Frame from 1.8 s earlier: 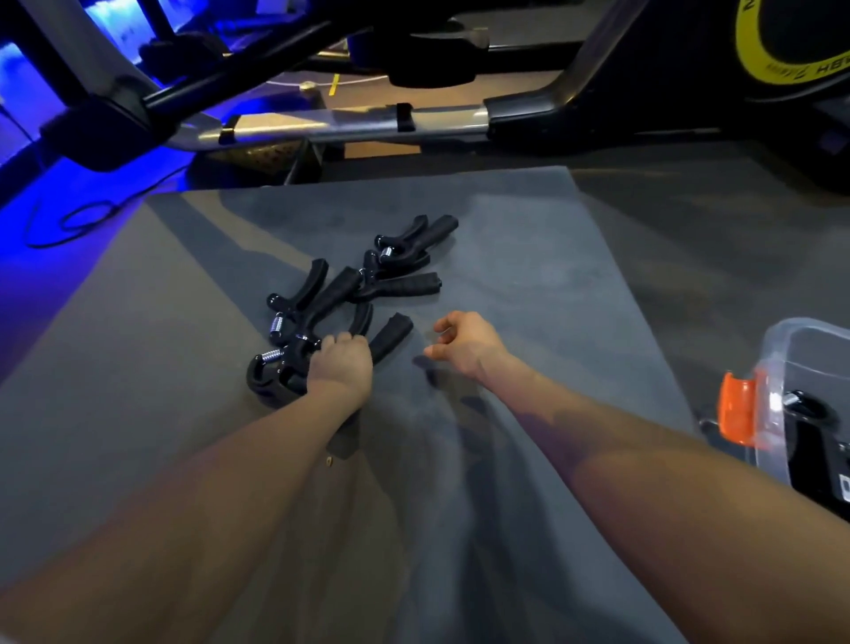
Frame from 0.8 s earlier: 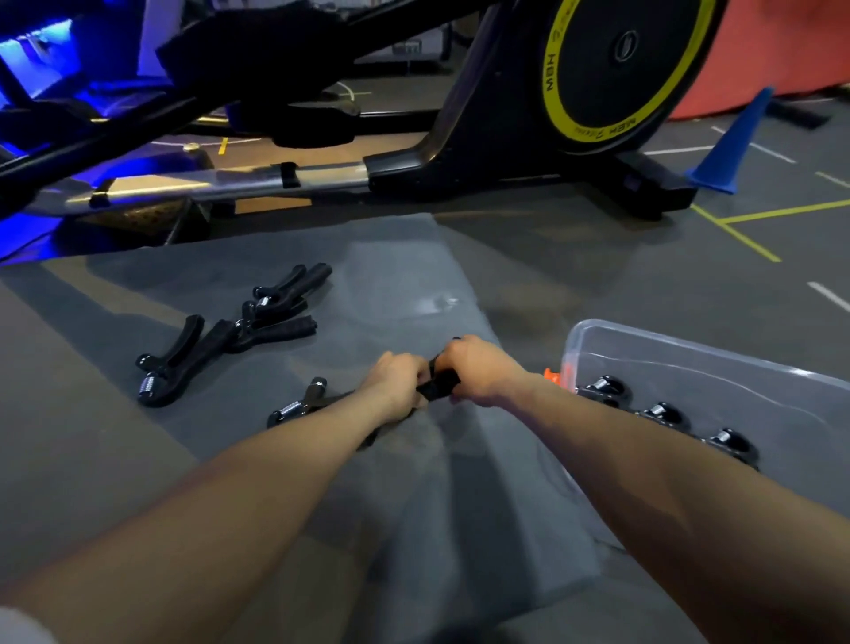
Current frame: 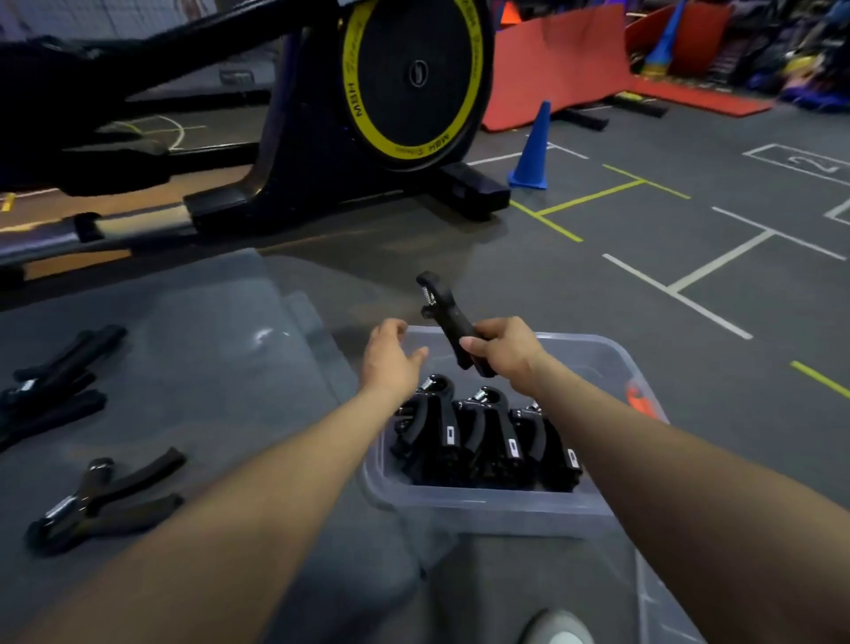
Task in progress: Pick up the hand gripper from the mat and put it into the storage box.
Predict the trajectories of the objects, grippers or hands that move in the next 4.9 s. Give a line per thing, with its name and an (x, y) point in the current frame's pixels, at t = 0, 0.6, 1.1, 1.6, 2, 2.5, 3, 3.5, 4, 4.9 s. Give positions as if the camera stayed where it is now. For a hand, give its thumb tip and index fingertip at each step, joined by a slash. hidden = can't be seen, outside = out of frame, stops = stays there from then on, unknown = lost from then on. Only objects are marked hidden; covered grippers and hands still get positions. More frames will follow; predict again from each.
black hand gripper: (448, 317) (525, 353) (549, 403) (554, 428) (540, 428) stops
black hand gripper: (101, 507) (101, 507) (101, 507) (101, 507) (101, 507) (101, 507) (101, 507) (116, 503) (119, 515) (301, 388)
left hand: (424, 346)/(403, 324) (518, 383)/(510, 375) (531, 420)/(520, 404) (516, 454)/(501, 407) (515, 455)/(498, 402) (428, 374)/(417, 354) (164, 435)/(153, 406) (71, 551)/(89, 509) (98, 540)/(104, 512) (287, 378)/(295, 362)
right hand: (465, 341)/(460, 348) (527, 382)/(530, 365) (565, 423)/(571, 412) (578, 442)/(582, 437) (565, 440)/(562, 430) (462, 369)/(469, 342) (206, 420)/(226, 385) (143, 473)/(164, 438) (157, 462)/(178, 432) (324, 380)/(321, 362)

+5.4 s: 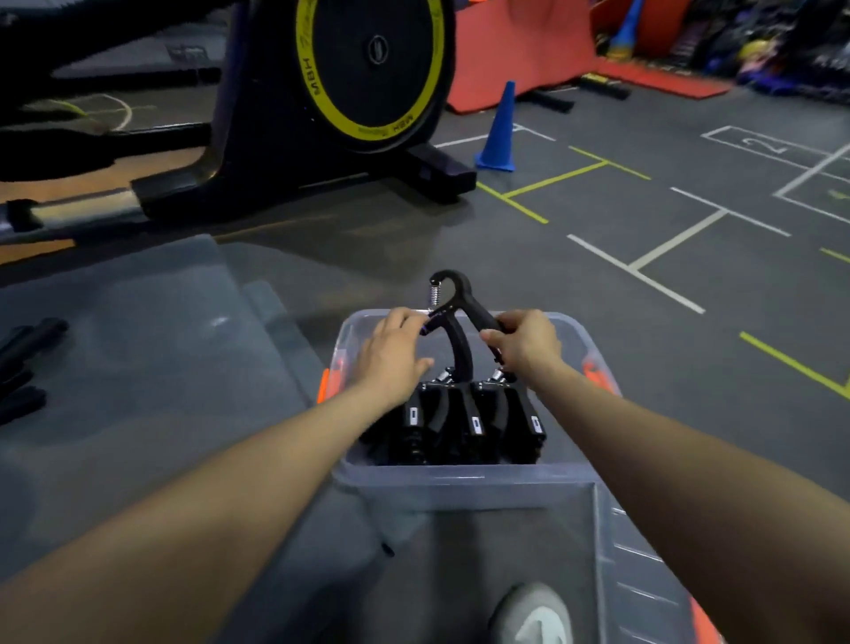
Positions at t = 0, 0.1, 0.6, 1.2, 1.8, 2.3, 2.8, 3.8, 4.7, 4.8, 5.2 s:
black hand gripper: (462, 316) (486, 322) (474, 375) (450, 394) stops
black hand gripper: (16, 401) (16, 401) (16, 401) (16, 401) (16, 401) (16, 401) outside (170, 352) (426, 310) (440, 317) (493, 332)
left hand: (431, 355)/(429, 315) (450, 363)/(446, 325) (421, 413)/(415, 372) (406, 425)/(403, 381) (320, 361)/(319, 341) outside outside (155, 368)/(161, 355) (427, 341)/(423, 341) (439, 349)/(436, 346) (483, 365)/(478, 355)
right hand: (481, 331)/(479, 326) (506, 336)/(503, 337) (479, 386)/(491, 390) (466, 398)/(476, 402) (352, 347)/(360, 324) (111, 394)/(134, 369) (74, 399)/(93, 376) (176, 363)/(162, 335) (450, 332)/(455, 342) (462, 340)/(466, 350) (499, 367)/(510, 367)

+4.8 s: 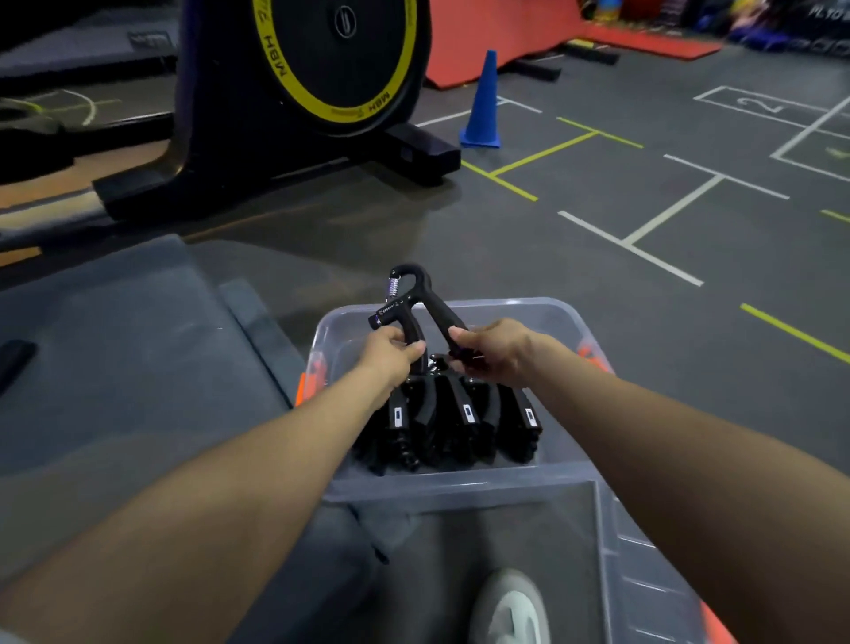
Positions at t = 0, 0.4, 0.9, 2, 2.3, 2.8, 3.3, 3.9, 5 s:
black hand gripper: (420, 312) (477, 325) (502, 380) (489, 373) stops
black hand gripper: outside outside outside outside outside outside outside outside (347, 331)
left hand: (422, 346)/(419, 342) (472, 359)/(466, 348) (469, 420)/(452, 366) (336, 362)/(327, 347) (120, 397)/(108, 377) outside outside outside (326, 321)/(324, 297)
right hand: (446, 334)/(450, 346) (489, 361)/(500, 359) (526, 400)/(541, 394) (386, 337)/(400, 318) (172, 388)/(195, 360) outside outside outside (370, 329)/(367, 312)

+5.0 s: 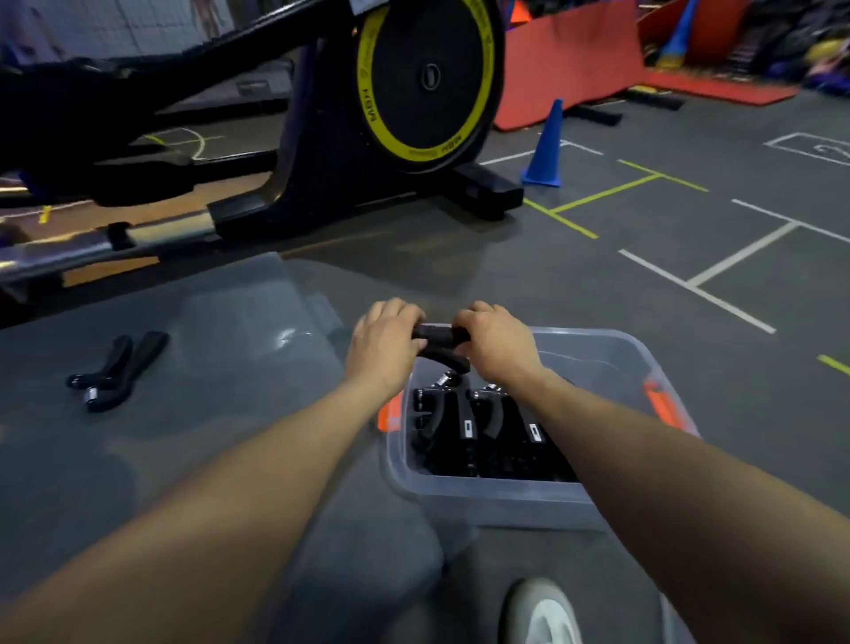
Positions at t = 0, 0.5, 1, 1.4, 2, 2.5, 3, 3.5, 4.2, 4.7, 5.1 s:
black hand gripper: (437, 344) (473, 358) (450, 390) stops
black hand gripper: (117, 373) (117, 373) (117, 373) (117, 373) (117, 373) (116, 368) (128, 379) (214, 330) (451, 342) (504, 390) (510, 399)
left hand: (424, 334)/(422, 313) (428, 376)/(417, 336) (419, 387)/(405, 344) (414, 391)/(403, 346) (263, 364)/(255, 347) (126, 400)/(111, 384) (126, 405)/(110, 399) (186, 322)/(178, 325) (434, 320)/(433, 305) (476, 414)/(459, 364) (477, 426)/(460, 379)
right hand: (460, 344)/(457, 329) (485, 374)/(497, 385) (460, 406)/(461, 397) (456, 412)/(460, 405) (312, 357)/(322, 337) (196, 381)/(205, 359) (199, 382)/(208, 365) (242, 335)/(246, 306) (476, 362)/(479, 349) (503, 397)/(521, 406) (509, 403)/(526, 410)

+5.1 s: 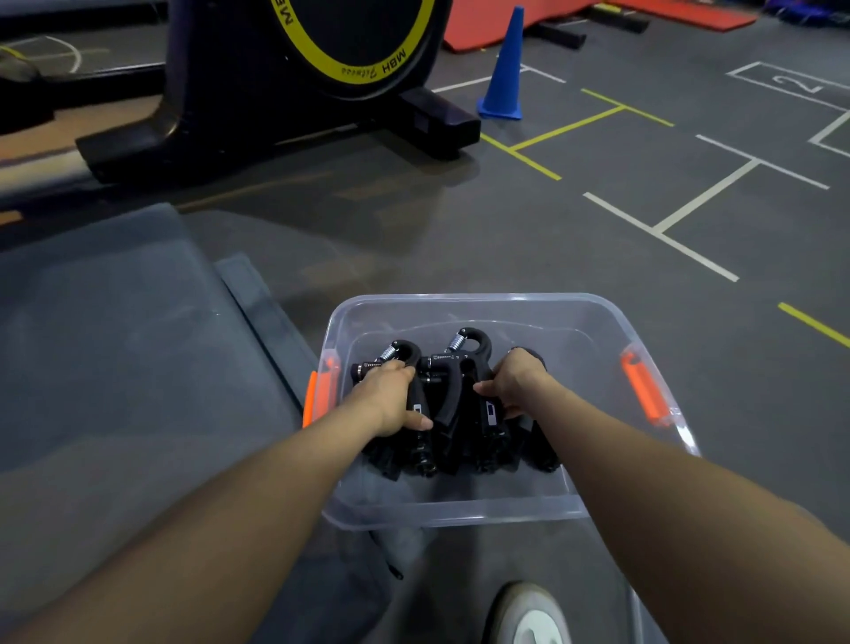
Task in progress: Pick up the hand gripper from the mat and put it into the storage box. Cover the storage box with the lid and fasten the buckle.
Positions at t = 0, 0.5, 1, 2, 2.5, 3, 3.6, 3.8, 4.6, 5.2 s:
black hand gripper: (469, 381) (463, 391) (475, 399) (475, 399) (475, 399) (475, 399) hidden hidden hidden hidden
clear lid with orange handle: hidden hidden (686, 631) (686, 631) (677, 642) (733, 603) (778, 482) (734, 454) (474, 398) (492, 397)
left hand: (429, 421)/(409, 361) (430, 423)/(414, 364) (459, 386)/(440, 343) outside outside outside outside (742, 281)/(740, 318) (321, 294)/(319, 312) (335, 366)/(346, 343)
right hand: (468, 388)/(487, 393) (485, 408)/(484, 389) (501, 363)/(508, 320) outside outside outside outside outside (650, 369)/(652, 367) (655, 373)/(664, 367)

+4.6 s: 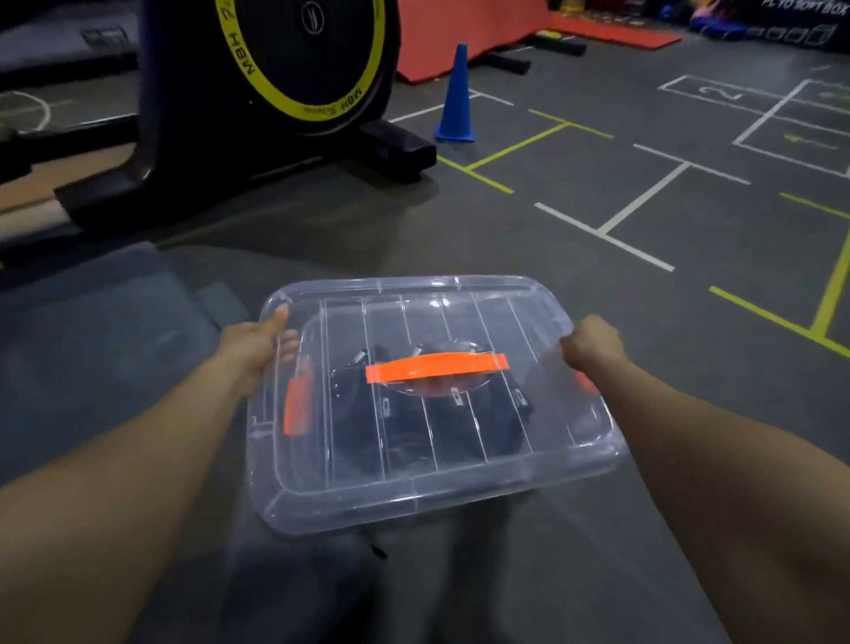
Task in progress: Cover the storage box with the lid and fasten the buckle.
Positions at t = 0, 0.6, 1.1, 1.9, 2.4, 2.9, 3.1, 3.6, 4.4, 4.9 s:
clear storage box with orange latches: (436, 405) (436, 405) (436, 405) (436, 405) (436, 405) (436, 405) (436, 405) (436, 405) (436, 405) (453, 416)
left hand: (290, 306)/(291, 324) (309, 369)/(318, 349) (312, 361)/(301, 336) (548, 434)/(523, 357) (536, 426)/(517, 357) (339, 380)/(312, 350) (323, 386)/(291, 379) (327, 383)/(299, 396) (408, 407)/(397, 370) (423, 467)/(440, 443)
right hand: (579, 347)/(583, 346) (585, 351)/(594, 346) (572, 346)/(583, 350) (574, 374)/(587, 380) (577, 361)/(590, 356) (366, 411)/(374, 354) (363, 426)/(362, 358) (363, 422)/(361, 356) (420, 432)/(406, 376) (559, 462)/(528, 429)

